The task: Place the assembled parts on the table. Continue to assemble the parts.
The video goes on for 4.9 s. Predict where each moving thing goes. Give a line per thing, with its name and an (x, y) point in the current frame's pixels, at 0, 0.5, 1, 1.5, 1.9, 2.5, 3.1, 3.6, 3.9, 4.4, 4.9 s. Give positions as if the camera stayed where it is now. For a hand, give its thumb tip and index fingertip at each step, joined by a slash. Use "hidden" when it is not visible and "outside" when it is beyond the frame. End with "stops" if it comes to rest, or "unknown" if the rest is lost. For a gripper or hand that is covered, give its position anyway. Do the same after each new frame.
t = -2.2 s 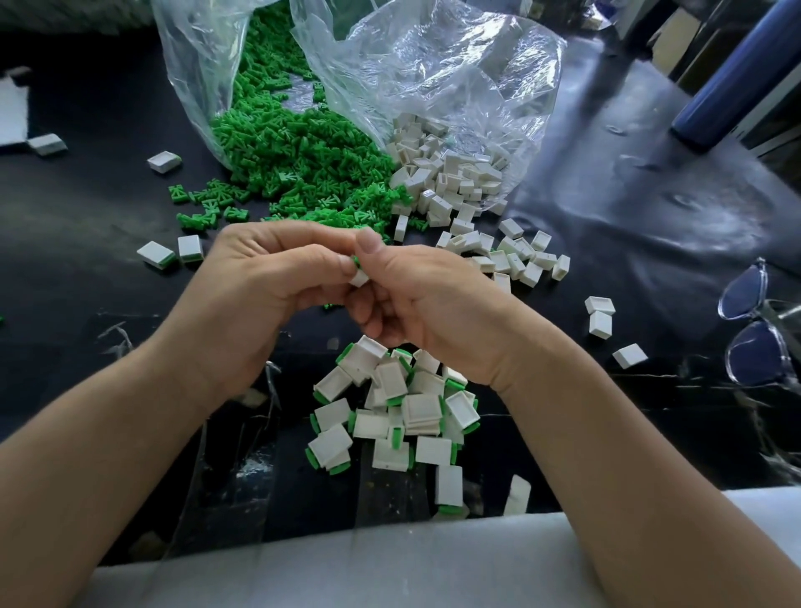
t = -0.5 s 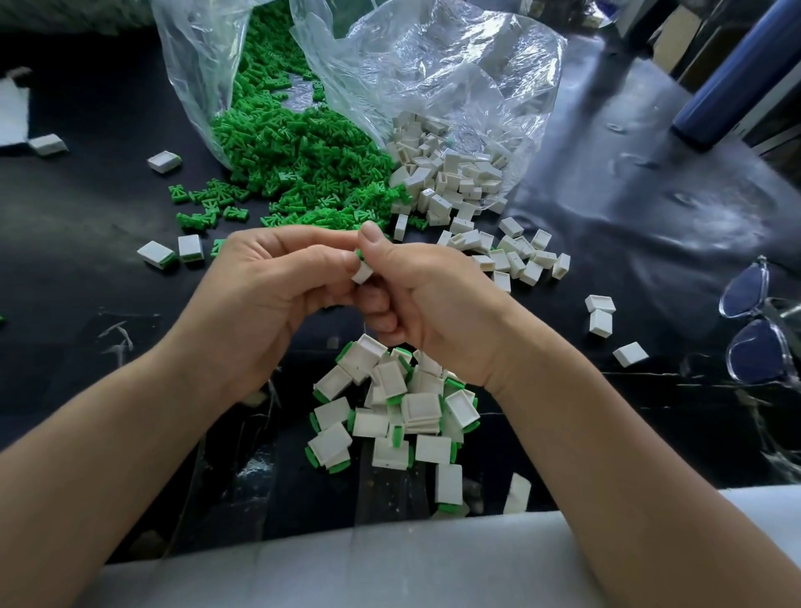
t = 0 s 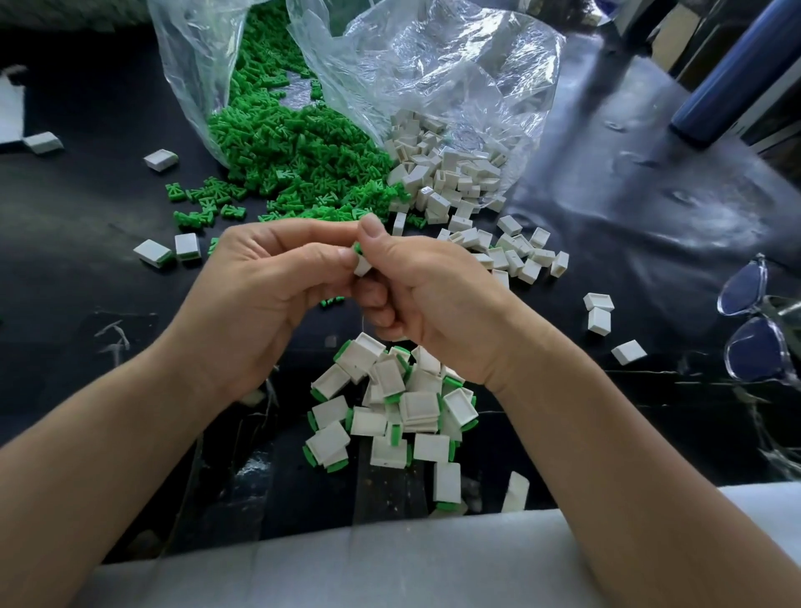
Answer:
white block with green cap: (362, 263) (361, 262) (360, 260) (359, 258) (375, 275) (495, 414) stops
white plastic housing: hidden hidden hidden hidden hidden (457, 244) (344, 258) (342, 253) (346, 257) stops
green plastic insert: hidden hidden hidden hidden hidden hidden hidden hidden (394, 246) (378, 247) (362, 256)
left hand: (363, 267)/(382, 240) (363, 282)/(386, 259) (349, 270)/(377, 263) (355, 256)/(385, 252) (393, 284)/(395, 260) (364, 250)/(381, 263) (359, 262)/(354, 249) (354, 255)/(350, 240) (354, 267)/(353, 247) (361, 264)/(353, 257) (366, 272)/(358, 260)
right hand: (350, 222)/(340, 282) (339, 235)/(350, 292) (335, 235)/(316, 263) (356, 204)/(346, 291) (453, 174)/(442, 203) (446, 234)/(441, 223) (363, 231)/(357, 241) (369, 270)/(366, 257) (392, 248)/(369, 221) (377, 234)/(374, 227) (363, 250)/(361, 251)

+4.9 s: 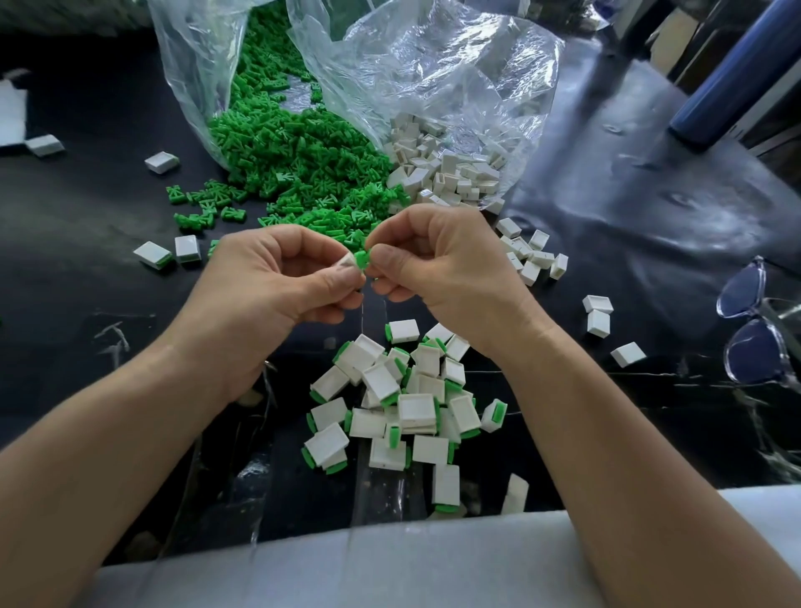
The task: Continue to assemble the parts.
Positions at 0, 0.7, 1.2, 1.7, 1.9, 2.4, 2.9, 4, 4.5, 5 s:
white plastic housing: (347, 263) (342, 267) (347, 284) (355, 246) (355, 247) (355, 250) (350, 273) hidden hidden (360, 263)
green plastic insert: (362, 258) (353, 264) (360, 253) (368, 239) (366, 245) (365, 245) (348, 254) hidden hidden (363, 241)
left hand: (366, 273)/(357, 261) (361, 278)/(362, 279) (370, 297)/(368, 297) (365, 262)/(386, 247) (374, 269)/(393, 249) (378, 274)/(393, 253) (345, 263)/(383, 256) (360, 271)/(385, 258) (343, 269)/(383, 256) (353, 257)/(390, 243)
right hand: (362, 252)/(361, 253) (357, 260)/(365, 279) (352, 279)/(365, 295) (365, 196)/(311, 289) (356, 202)/(334, 287) (359, 210)/(291, 268) (340, 227)/(333, 305) (335, 244)/(301, 269) (333, 238)/(308, 277) (365, 204)/(342, 300)

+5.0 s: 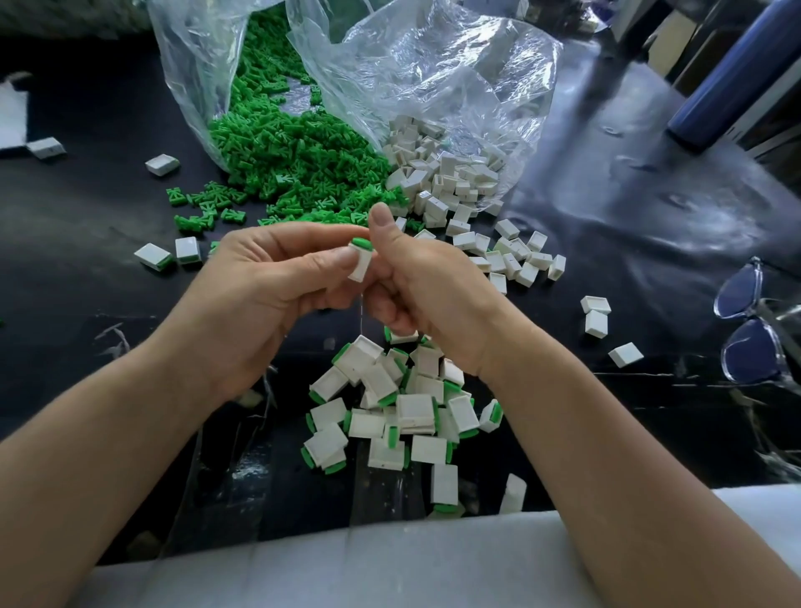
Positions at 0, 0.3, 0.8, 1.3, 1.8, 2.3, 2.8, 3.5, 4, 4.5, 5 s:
white plastic housing: (359, 265) (371, 285) (371, 388) stops
green plastic insert: (362, 243) (379, 266) (373, 408) stops
white plastic housing: (424, 236) (424, 236) (423, 249) (403, 239) (341, 253) (319, 249) (329, 252) (344, 263) (345, 271) (348, 297) (347, 312)
green plastic insert: hidden hidden (377, 273) (377, 273) (376, 271) (375, 269) (380, 250) (355, 262) (358, 271) (358, 296) (354, 310)
left hand: (351, 259)/(389, 244) (384, 299)/(391, 270) (364, 262)/(388, 264) (346, 258)/(359, 243) (365, 267)/(371, 240) (347, 265)/(334, 238) (355, 277)/(350, 246) (364, 276)/(363, 264) (369, 284)/(366, 278) (367, 309)/(364, 307) (359, 324)/(357, 327)
right hand: (363, 206)/(340, 302) (413, 224)/(404, 231) (437, 250)/(416, 230) (397, 232)/(393, 231) (351, 253)/(342, 267) (366, 278)/(355, 252) (380, 246)/(377, 238) (358, 259)/(347, 252) (361, 266)/(366, 288) (358, 289)/(369, 302) (357, 299)/(369, 316)

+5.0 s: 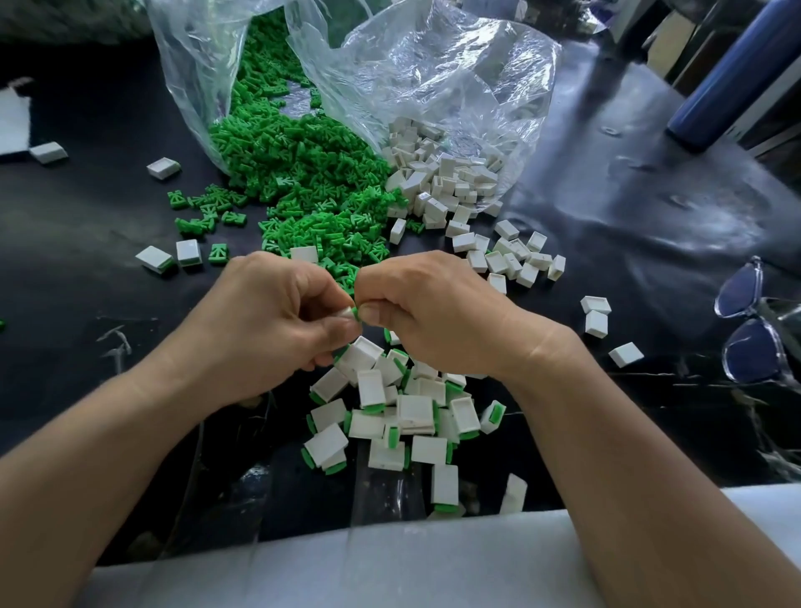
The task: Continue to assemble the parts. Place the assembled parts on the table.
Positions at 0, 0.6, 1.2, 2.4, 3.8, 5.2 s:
white plastic housing: (345, 312) (345, 277) (343, 267) hidden (347, 274) hidden
green plastic insert: (354, 311) (354, 276) hidden hidden (344, 255) hidden
left hand: (359, 325)/(357, 327) (366, 291)/(364, 286) (368, 282)/(366, 274) (361, 275)/(369, 254) (340, 264)/(378, 253) (338, 263)/(373, 252)
right hand: (357, 300)/(369, 316) (353, 266)/(366, 286) (348, 262)/(364, 284) (340, 220)/(324, 289) (334, 232)/(335, 298) (330, 250)/(340, 294)

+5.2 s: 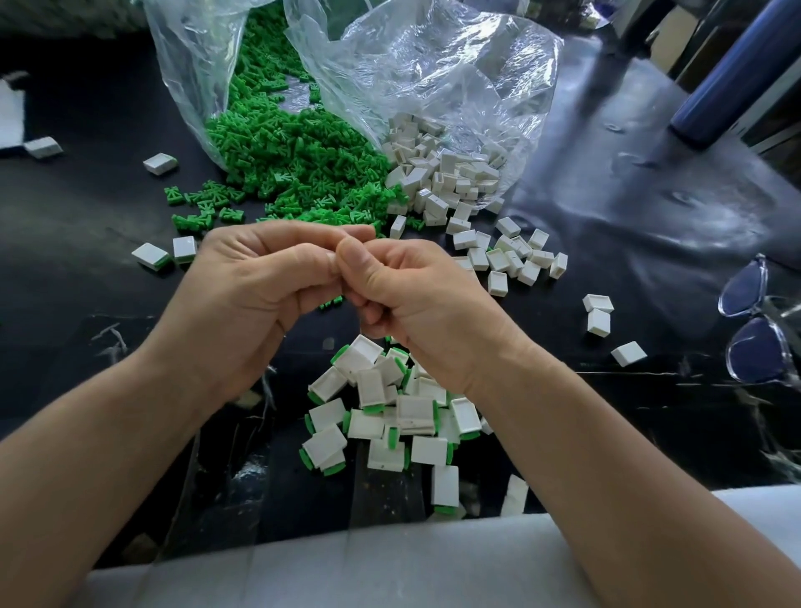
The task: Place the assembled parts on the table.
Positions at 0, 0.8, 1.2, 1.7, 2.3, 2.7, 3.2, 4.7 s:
white plastic housing: hidden (344, 270) (357, 268) (385, 291) (414, 424) stops
green plastic insert: hidden hidden (366, 248) (393, 272) (436, 420) stops
white plastic housing: (462, 263) (462, 263) (462, 263) (462, 263) (453, 264) (344, 253) (322, 248) (343, 257)
green plastic insert: hidden hidden hidden hidden hidden hidden (354, 279) (353, 249)
left hand: (337, 261)/(372, 249) (353, 259)/(373, 255) (359, 260)/(381, 242) (393, 344)/(406, 272) (329, 229)/(347, 232) (360, 283)/(365, 246) (336, 257)/(345, 227) (364, 269)/(363, 251)
right hand: (328, 247)/(339, 293) (333, 228)/(344, 292) (436, 175)/(423, 219) (470, 186)/(464, 214) (446, 256)/(440, 249) (351, 251)/(358, 251) (360, 283)/(335, 251) (356, 242)/(347, 238)

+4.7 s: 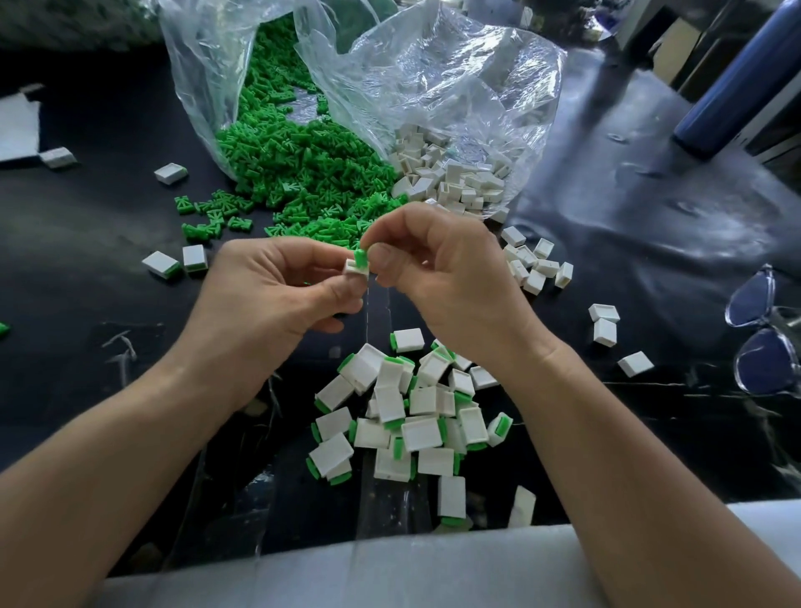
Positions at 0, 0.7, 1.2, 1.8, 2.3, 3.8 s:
white plastic housing: (355, 270) (355, 270) (358, 295) (363, 256) hidden hidden
green plastic insert: (360, 258) (362, 269) (362, 295) (370, 249) (356, 256) (351, 259)
left hand: (371, 279)/(370, 261) (370, 278)/(368, 271) (378, 307)/(375, 305) (365, 267)/(380, 251) (378, 281)/(401, 262) (370, 278)/(376, 255)
right hand: (364, 252)/(355, 247) (364, 266)/(372, 295) (366, 288)/(383, 308) (389, 202)/(367, 283) (349, 226)/(309, 297) (352, 224)/(313, 307)

